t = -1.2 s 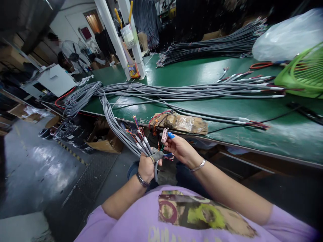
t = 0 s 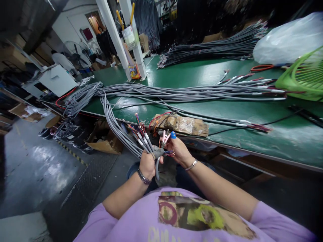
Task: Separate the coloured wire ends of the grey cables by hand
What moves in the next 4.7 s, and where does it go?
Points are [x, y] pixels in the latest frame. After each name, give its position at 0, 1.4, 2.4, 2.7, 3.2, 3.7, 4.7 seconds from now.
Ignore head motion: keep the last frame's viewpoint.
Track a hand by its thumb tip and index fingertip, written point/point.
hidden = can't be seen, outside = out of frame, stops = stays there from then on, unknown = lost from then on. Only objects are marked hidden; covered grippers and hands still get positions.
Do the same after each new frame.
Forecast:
left hand: [163, 148]/[161, 156] [163, 146]/[162, 157] [160, 151]/[159, 161] [160, 149]/[159, 158] [162, 147]/[161, 157] [161, 156]/[159, 166] [163, 166]/[157, 175]
right hand: [173, 131]/[163, 138] [169, 131]/[162, 137] [170, 130]/[164, 136] [168, 133]/[163, 137] [166, 131]/[163, 135] [166, 143]/[162, 144] [170, 153]/[167, 150]

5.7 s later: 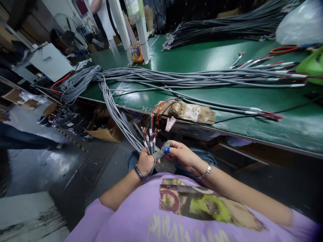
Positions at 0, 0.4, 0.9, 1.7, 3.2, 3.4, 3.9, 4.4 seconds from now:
left hand: [164, 150]/[159, 161] [167, 152]/[162, 160] [165, 151]/[160, 161] [166, 153]/[160, 161] [167, 135]/[165, 144] [166, 135]/[165, 145] [169, 135]/[164, 144] [168, 145]/[167, 153]
right hand: [163, 149]/[166, 149] [166, 149]/[164, 143] [164, 151]/[164, 146] [170, 141]/[171, 139] [175, 119]/[169, 126] [174, 118]/[168, 125] [172, 117]/[166, 123] [169, 140]/[168, 142]

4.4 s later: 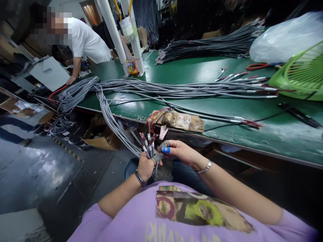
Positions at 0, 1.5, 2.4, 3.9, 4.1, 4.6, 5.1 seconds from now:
left hand: [162, 153]/[162, 162] [155, 150]/[156, 158] [155, 151]/[157, 157] [160, 145]/[160, 150] [160, 144]/[160, 148] [160, 146]/[160, 151] [159, 145]/[159, 149]
right hand: [163, 149]/[162, 151] [160, 146]/[160, 151] [169, 135]/[165, 141] [166, 128]/[161, 133] [165, 127]/[161, 132] [169, 125]/[160, 132] [169, 128]/[162, 135]

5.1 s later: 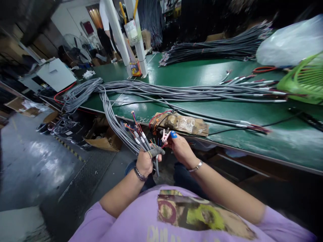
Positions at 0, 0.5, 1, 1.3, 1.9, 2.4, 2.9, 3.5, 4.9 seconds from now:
left hand: [161, 148]/[161, 152] [163, 146]/[163, 152] [160, 148]/[162, 154] [162, 145]/[162, 152] [160, 149]/[161, 157] [168, 158]/[166, 162] [160, 150]/[160, 158] [159, 149]/[159, 156] [165, 144]/[163, 148]
right hand: [172, 131]/[164, 137] [170, 128]/[163, 135] [170, 132]/[164, 138] [169, 129]/[162, 134] [173, 136]/[163, 143] [162, 154]/[164, 155] [163, 152]/[165, 154] [161, 149]/[163, 152] [168, 127]/[164, 135]

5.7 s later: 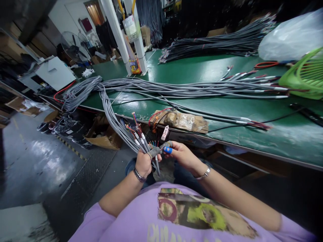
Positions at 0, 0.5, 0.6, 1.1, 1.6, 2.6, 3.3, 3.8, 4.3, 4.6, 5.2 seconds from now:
left hand: [159, 146]/[159, 154] [160, 149]/[160, 155] [159, 148]/[159, 154] [161, 142]/[160, 147] [162, 142]/[161, 148] [160, 146]/[160, 154] [159, 139]/[159, 145] [159, 141]/[159, 149] [159, 148]/[160, 154] [159, 149]/[160, 157] [156, 146]/[158, 156]
right hand: [164, 149]/[164, 150] [165, 143]/[165, 146] [168, 140]/[168, 145] [168, 129]/[166, 137] [169, 127]/[163, 133] [163, 145]/[166, 149] [169, 126]/[164, 132] [170, 125]/[164, 132] [163, 145]/[160, 148] [158, 148]/[161, 150] [160, 148]/[162, 150]

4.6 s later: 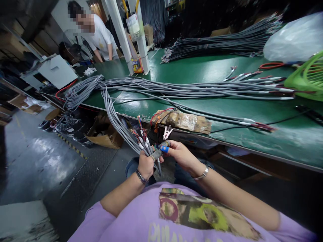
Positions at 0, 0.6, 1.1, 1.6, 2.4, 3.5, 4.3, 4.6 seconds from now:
bundle of grey cables with coloured wire ends: [127, 138] [127, 138] [127, 137] [127, 137] [127, 136] [128, 136] [122, 147] [121, 152]
right hand: [160, 148]/[162, 150] [162, 148]/[164, 150] [162, 146]/[165, 150] [167, 142]/[166, 145] [173, 133]/[173, 139] [178, 129]/[172, 138] [162, 174]/[158, 168] [163, 177]/[161, 173]

